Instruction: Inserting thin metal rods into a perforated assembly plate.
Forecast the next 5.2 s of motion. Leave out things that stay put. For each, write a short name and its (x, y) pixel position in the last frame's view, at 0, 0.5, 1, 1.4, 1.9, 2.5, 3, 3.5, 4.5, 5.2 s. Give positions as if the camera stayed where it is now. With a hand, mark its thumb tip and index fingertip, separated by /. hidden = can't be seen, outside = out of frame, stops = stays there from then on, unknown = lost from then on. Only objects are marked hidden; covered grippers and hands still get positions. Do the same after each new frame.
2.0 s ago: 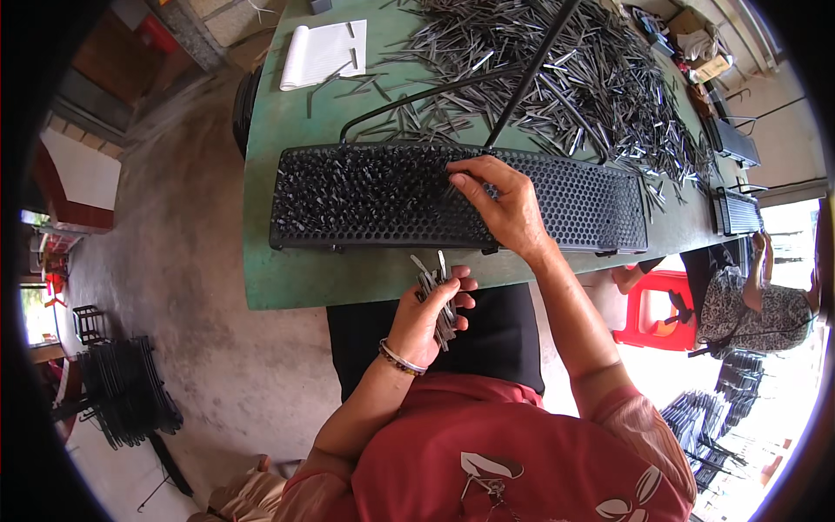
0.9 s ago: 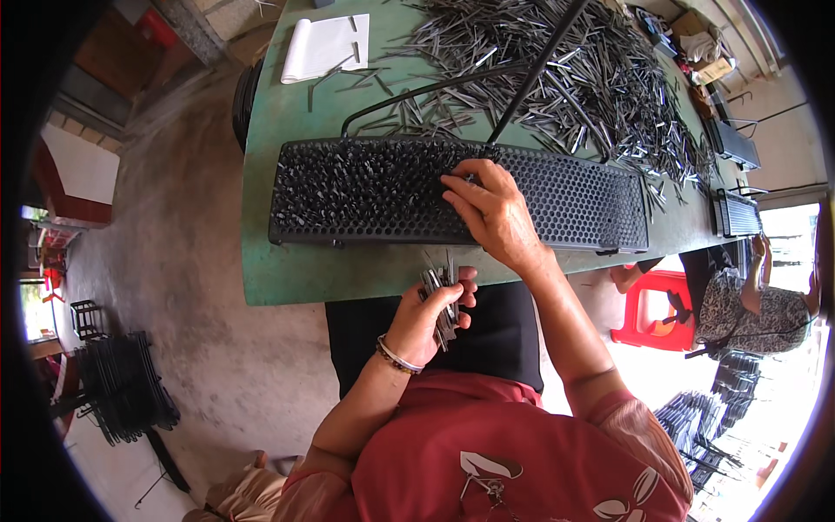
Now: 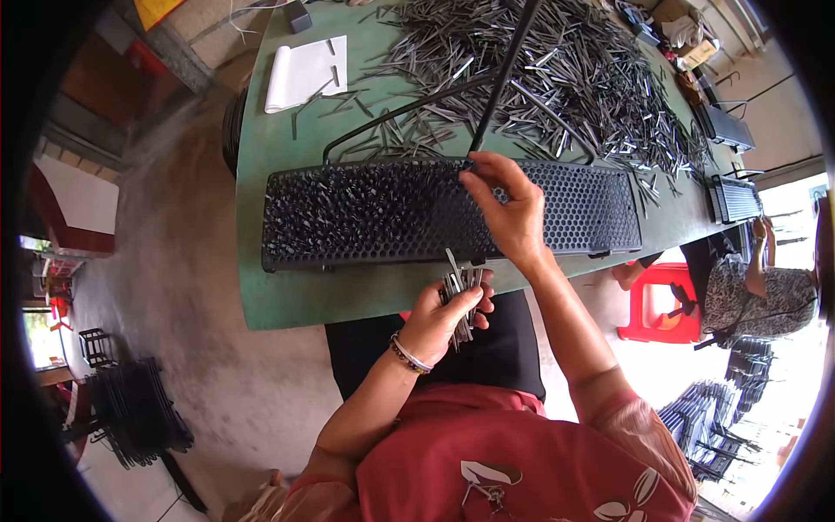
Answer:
left hand: (478, 292)/(489, 281) (474, 296)/(485, 286) (477, 296)/(486, 282) (477, 290)/(485, 279) (466, 290)/(478, 284) (467, 282)/(476, 276) (465, 279)/(471, 267) (471, 286)/(478, 274) (473, 286)/(483, 280) (483, 284)/(491, 272)
right hand: (468, 182)/(475, 156) (451, 186)/(455, 167) (452, 204)/(452, 187) (468, 190)/(465, 191) (431, 196)/(434, 180) (465, 270)/(462, 263) (487, 192)/(485, 181) (458, 179)/(458, 164) (471, 239)/(467, 230) (480, 164)/(477, 152)

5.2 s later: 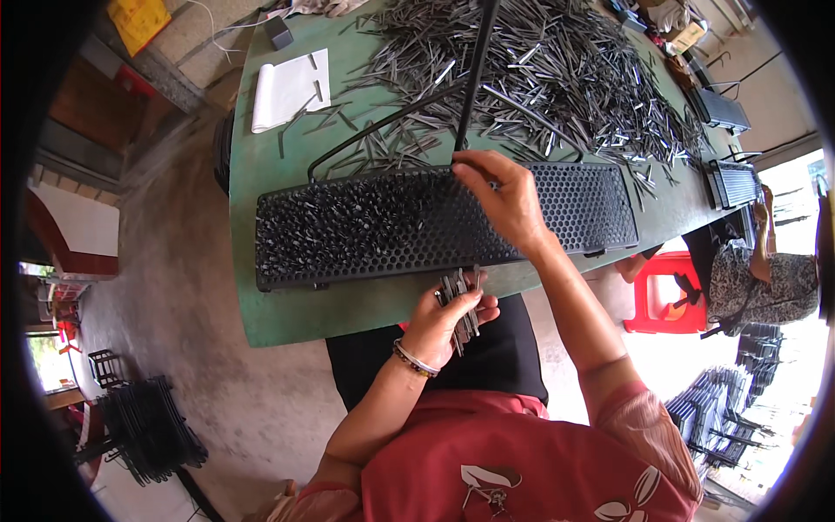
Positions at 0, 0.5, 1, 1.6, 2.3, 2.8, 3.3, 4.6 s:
left hand: (474, 293)/(482, 279) (468, 291)/(471, 275) (472, 286)/(480, 273) (470, 291)/(477, 280) (476, 290)/(475, 267) (484, 298)/(459, 255) (476, 292)/(483, 275) (487, 303)/(498, 288)
right hand: (463, 172)/(459, 160) (450, 196)/(445, 174) (480, 216)/(476, 202) (459, 189)/(460, 170) (477, 281)/(479, 272) (476, 281)/(475, 279) (501, 170)/(502, 162) (471, 173)/(469, 157)

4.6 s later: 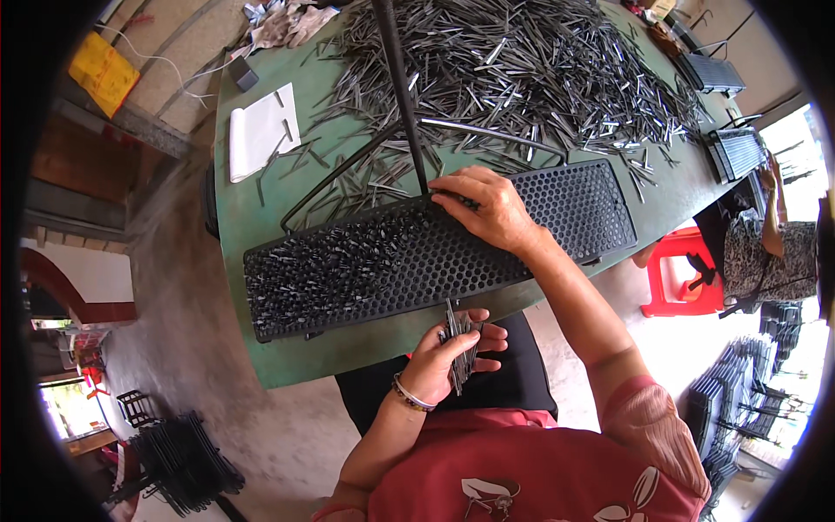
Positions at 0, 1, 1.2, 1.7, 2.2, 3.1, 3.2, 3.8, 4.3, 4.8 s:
bundle of thin metal rods: (459, 347) (448, 346) (448, 345) (457, 346) (437, 346) (443, 398) (445, 400) (407, 377) (394, 336) (397, 346)
thin metal rod: hidden hidden hidden hidden (406, 315) (408, 329) (408, 329) (408, 329) (415, 323) (422, 325)
thin metal rod: hidden hidden hidden hidden (470, 312) (470, 312) (470, 312) (470, 312) (474, 301) (466, 330)
thin metal rod: hidden hidden hidden hidden (466, 305) (466, 305) (466, 305) (466, 305) (463, 313) (459, 321)
left hand: (474, 334)/(486, 315) (465, 333)/(455, 290) (463, 331)/(460, 292) (472, 342)/(480, 326) (440, 328)/(451, 318) (453, 384)/(462, 385) (453, 388)/(463, 388) (422, 374)/(423, 368) (410, 334)/(398, 320) (413, 339)/(408, 339)
right hand: (441, 201)/(436, 185) (464, 323)/(459, 321) (469, 302)/(467, 303) (474, 172)/(472, 161) (467, 167)/(469, 157) (465, 180)/(465, 170) (464, 183)/(464, 173) (485, 223)/(479, 210) (474, 335)/(468, 306) (473, 332)/(470, 318)

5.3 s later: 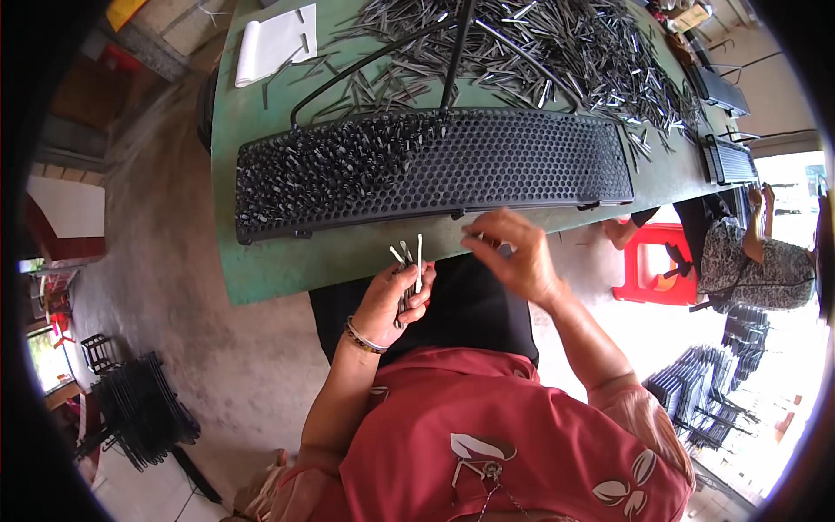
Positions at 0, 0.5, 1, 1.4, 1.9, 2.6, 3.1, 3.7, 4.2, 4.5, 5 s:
bundle of thin metal rods: (407, 283) (424, 274) (426, 271) (429, 271) (430, 270) (429, 243) (451, 267) (446, 264) (443, 264) stops
left hand: (413, 266)/(421, 273) (437, 265)/(446, 267) (440, 268)/(449, 270) (441, 270)/(449, 270) (443, 270)/(452, 269) (444, 237)/(458, 236) (468, 255)/(486, 265) (468, 251)/(482, 247) (464, 254)/(477, 249) (462, 255)/(474, 251) (460, 247)/(471, 241)
right hand: (470, 246)/(470, 229) (473, 109)/(480, 97) (470, 113)/(473, 98) (466, 115)/(469, 97) (467, 116)/(464, 102) (462, 209)/(461, 207) (456, 227)/(451, 230) (474, 111)/(473, 99) unknown

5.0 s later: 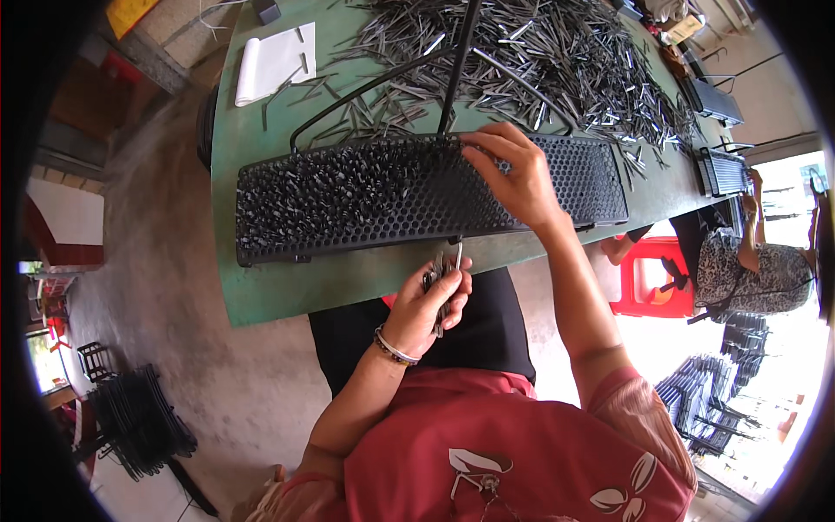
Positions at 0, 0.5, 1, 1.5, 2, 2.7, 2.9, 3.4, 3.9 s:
left hand: (459, 273)/(470, 267) (453, 282)/(469, 266) (452, 290)/(466, 280) (440, 277)/(453, 262) (442, 272)/(446, 248) (444, 279)/(452, 260) (444, 278)/(454, 261) (437, 275)/(448, 260) (450, 271)/(456, 266)
right hand: (468, 160)/(467, 144) (483, 158)/(480, 155) (456, 151)/(454, 139) (461, 190)/(466, 179) (446, 263)/(446, 261) (478, 147)/(476, 134) (476, 146)/(473, 135) (476, 153)/(469, 145) (450, 248)/(444, 236)

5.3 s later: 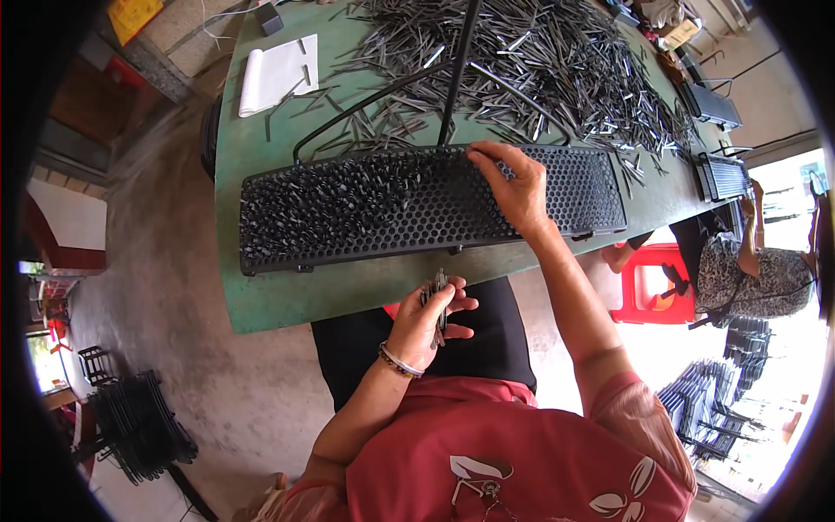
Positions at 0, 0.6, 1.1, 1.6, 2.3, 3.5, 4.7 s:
right hand: (477, 158)/(479, 144) (469, 165)/(465, 150) (442, 268)/(443, 260) (470, 180)/(463, 181) (454, 162)/(451, 153) (450, 228)/(447, 213) (436, 170)/(436, 157)

